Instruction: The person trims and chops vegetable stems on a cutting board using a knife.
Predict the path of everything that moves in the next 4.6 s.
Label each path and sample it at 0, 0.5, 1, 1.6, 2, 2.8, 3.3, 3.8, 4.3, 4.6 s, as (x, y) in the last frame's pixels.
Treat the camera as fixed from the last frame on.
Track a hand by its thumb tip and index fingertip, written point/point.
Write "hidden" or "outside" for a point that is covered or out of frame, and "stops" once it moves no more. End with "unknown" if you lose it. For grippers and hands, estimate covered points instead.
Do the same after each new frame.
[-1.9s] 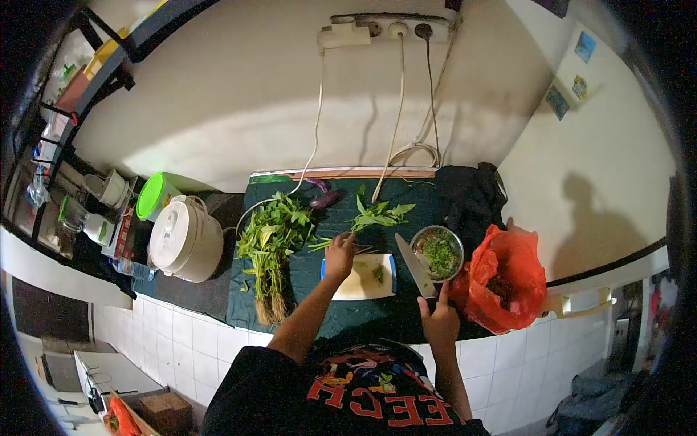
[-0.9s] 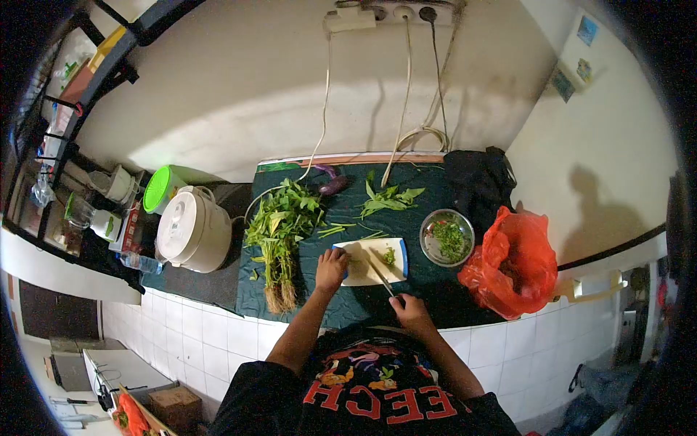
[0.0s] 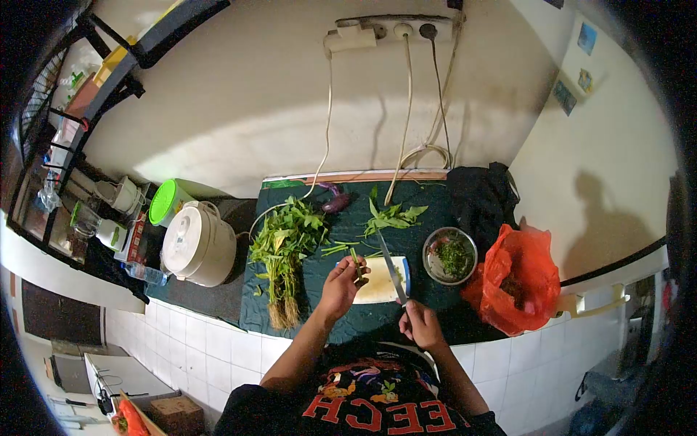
kitchen knife with black handle: (394, 278) (364, 255) (350, 258) (344, 265) (335, 275) (337, 286) (321, 292) (329, 290) (344, 288) (349, 290)
green vegetable stem: (356, 262) (354, 270) (348, 281) (343, 286) (340, 294) (344, 286) (343, 280) (342, 276) (349, 286) (354, 290)
left hand: (352, 261)/(360, 258) (344, 270)/(360, 272) (341, 284)/(353, 278) (338, 290)/(347, 280) (333, 294)/(343, 284) (333, 282)/(337, 255) (331, 282)/(334, 254) (335, 283)/(332, 249) (343, 294)/(333, 257) (349, 296)/(340, 260)
right hand: (408, 304)/(398, 306) (386, 293)/(365, 273) (376, 306)/(353, 282) (371, 313)/(347, 289) (362, 325)/(346, 295) (358, 337)/(349, 323) (352, 341)/(352, 337) (355, 344)/(360, 293) (359, 341)/(362, 293) (361, 342)/(361, 293)

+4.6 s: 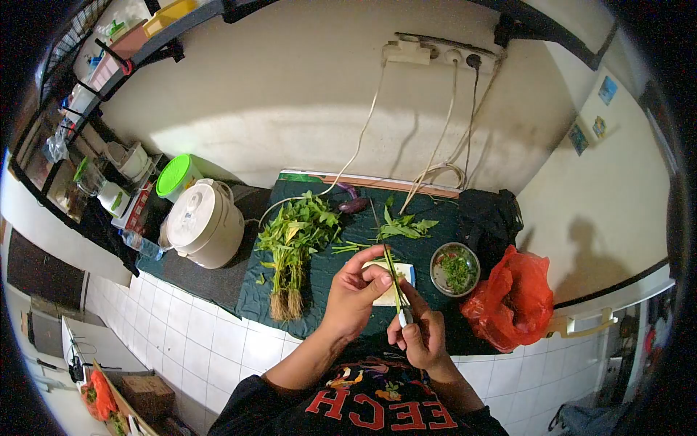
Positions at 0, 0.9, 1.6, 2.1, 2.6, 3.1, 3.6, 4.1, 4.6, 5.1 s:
kitchen knife with black handle: (393, 276) (399, 268) (390, 273) (390, 276) (394, 276) (403, 273) (395, 250) (385, 285) (394, 257) (446, 307)
green vegetable stem: (393, 278) (393, 280) (392, 284) (397, 296) (399, 310) (402, 317) (379, 291) (372, 274) (375, 281) (384, 281)
left hand: (390, 282)/(382, 249) (390, 279)/(378, 243) (386, 282)/(377, 249) (387, 287)/(389, 261) (389, 290)/(395, 273) (398, 294)/(405, 277) (376, 275)/(382, 265) (360, 273)/(364, 270) (356, 275)/(361, 276) (376, 285)/(376, 280)
right hand: (402, 325)/(401, 281) (410, 322)/(401, 279) (403, 330)/(402, 288) (399, 331)/(405, 282) (401, 330)/(407, 281) (407, 320)/(414, 277) (399, 282)/(394, 268) (390, 281)/(385, 292) (404, 260)/(386, 268) (456, 320)/(437, 325)

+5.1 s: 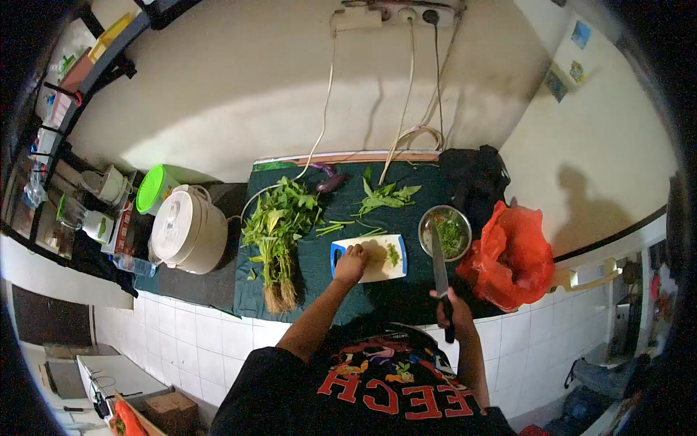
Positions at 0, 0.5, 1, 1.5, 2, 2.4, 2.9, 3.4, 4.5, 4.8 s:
kitchen knife with black handle: (440, 275) (428, 275) (384, 237) (360, 219) (356, 222) (355, 222) (348, 229) (345, 233) (344, 239) (353, 239)
green vegetable stem: (371, 232) (371, 228) (346, 223) (349, 238) (347, 240) (346, 241) (342, 248) (342, 251) (331, 261) (347, 263)
left hand: (365, 262)/(365, 256) (367, 234)/(362, 229) (346, 228)/(347, 214) (346, 246)/(343, 237) (347, 248)/(341, 239) (344, 250)/(340, 240) (344, 253)/(339, 245) (342, 254)/(339, 251) (331, 266)/(336, 253) (335, 259)/(341, 232)
right hand: (453, 287)/(434, 294) (436, 285)/(426, 292) (404, 265)/(386, 262) (386, 252)/(357, 260) (382, 260)/(354, 267) (377, 261)/(353, 270) (374, 270)/(345, 262) (370, 280)/(345, 260) (373, 303)/(348, 269) (381, 300)/(353, 272)

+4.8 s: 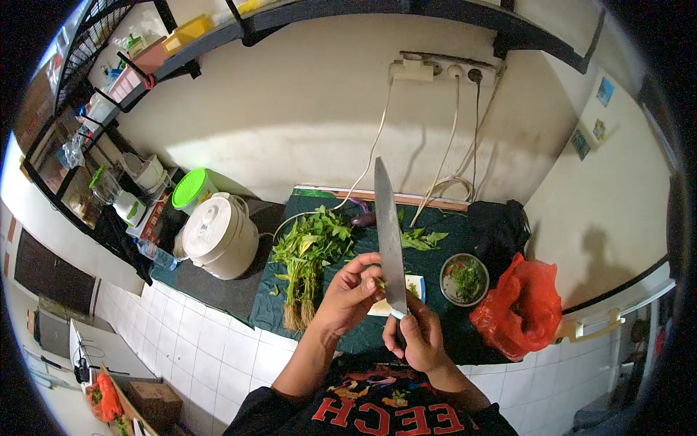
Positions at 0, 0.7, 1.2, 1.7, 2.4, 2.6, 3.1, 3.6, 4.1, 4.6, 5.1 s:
kitchen knife with black handle: (392, 264) (392, 264) (393, 260) (395, 259) (401, 262) (404, 260) (401, 263) (403, 260) (407, 259) (407, 265) (417, 267)
green vegetable stem: (381, 284) (383, 266) (379, 260) (378, 254) (375, 256) (380, 253) (383, 256) (389, 253) (391, 255) (392, 266) (403, 269)
left hand: (373, 279)/(380, 258) (386, 276)/(389, 250) (388, 274)/(382, 240) (390, 271)/(385, 237) (396, 277)/(390, 240) (394, 279)/(383, 237) (387, 269)/(386, 251) (393, 267)/(391, 240) (389, 255)/(396, 246) (389, 265)/(395, 255) (398, 271)/(402, 260)
right hand: (408, 315)/(385, 293) (406, 317)/(399, 282) (406, 311)/(399, 274) (407, 312)/(400, 274) (406, 313)/(404, 275) (414, 310)/(401, 279) (414, 312)/(404, 276) (414, 310)/(403, 273) (414, 304)/(402, 274) (415, 311)/(400, 279) (421, 318)/(418, 276)

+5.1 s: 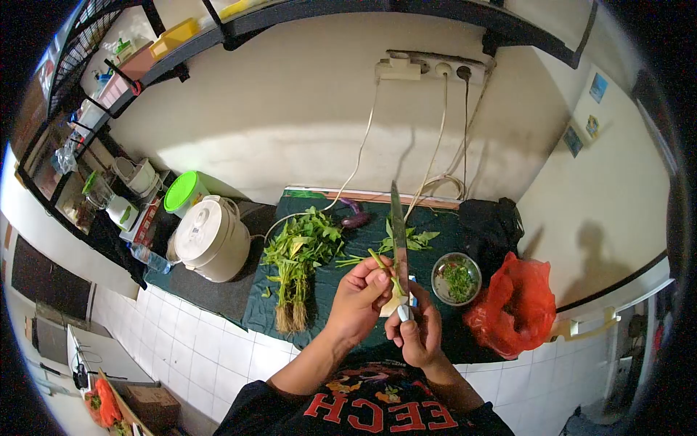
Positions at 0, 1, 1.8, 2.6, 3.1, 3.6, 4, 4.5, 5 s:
kitchen knife with black handle: (402, 270) (399, 274) (400, 273) (399, 270) (399, 277) (403, 276) (404, 274) (406, 270) (389, 260)
green vegetable stem: (388, 272) (387, 280) (389, 277) (391, 282) (392, 288) (398, 297) (401, 302) (406, 311) (387, 295)
left hand: (383, 274)/(387, 263) (385, 283)/(391, 269) (380, 273)/(384, 246) (380, 270)/(383, 248) (379, 275)/(385, 254) (385, 283)/(389, 261) (387, 285)/(393, 264) (390, 292)/(400, 275) (376, 276)/(389, 274)
right hand: (406, 322)/(404, 279) (406, 331)/(398, 285) (405, 324)/(392, 287) (404, 317)/(386, 325) (394, 323)/(397, 278) (395, 325)/(397, 284) (399, 322)/(390, 318) (396, 316)/(396, 279) (397, 298)/(387, 276)

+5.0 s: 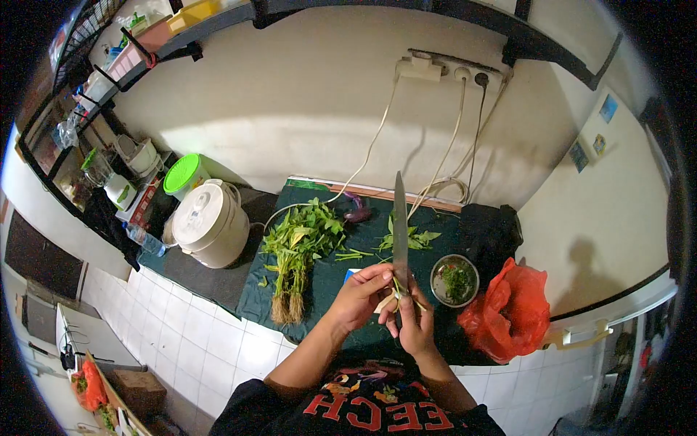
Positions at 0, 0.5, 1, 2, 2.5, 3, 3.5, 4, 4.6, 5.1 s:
kitchen knife with black handle: (401, 256) (442, 289) (438, 327) (399, 347) (395, 329) (397, 306) (393, 302) (391, 298) (387, 300) (384, 304)
green vegetable stem: (396, 291) (372, 270) (378, 269) (377, 283) (382, 289) (388, 292) (385, 294) (381, 294) stops
left hand: (386, 271)/(398, 270) (368, 269)/(369, 268) (372, 269)/(368, 268) (374, 286)/(375, 286) (375, 294)/(382, 291) (380, 300)/(387, 294) (376, 301)/(384, 293) (374, 300)/(380, 296) stops
right hand: (408, 294)/(397, 272) (445, 310)/(428, 312) (436, 345)/(435, 336) (396, 376)/(406, 366) (391, 351)/(399, 348) (395, 326)/(401, 334) (390, 322)/(395, 331) (389, 317)/(394, 325) (381, 319)/(387, 327) (379, 323)/(385, 329)

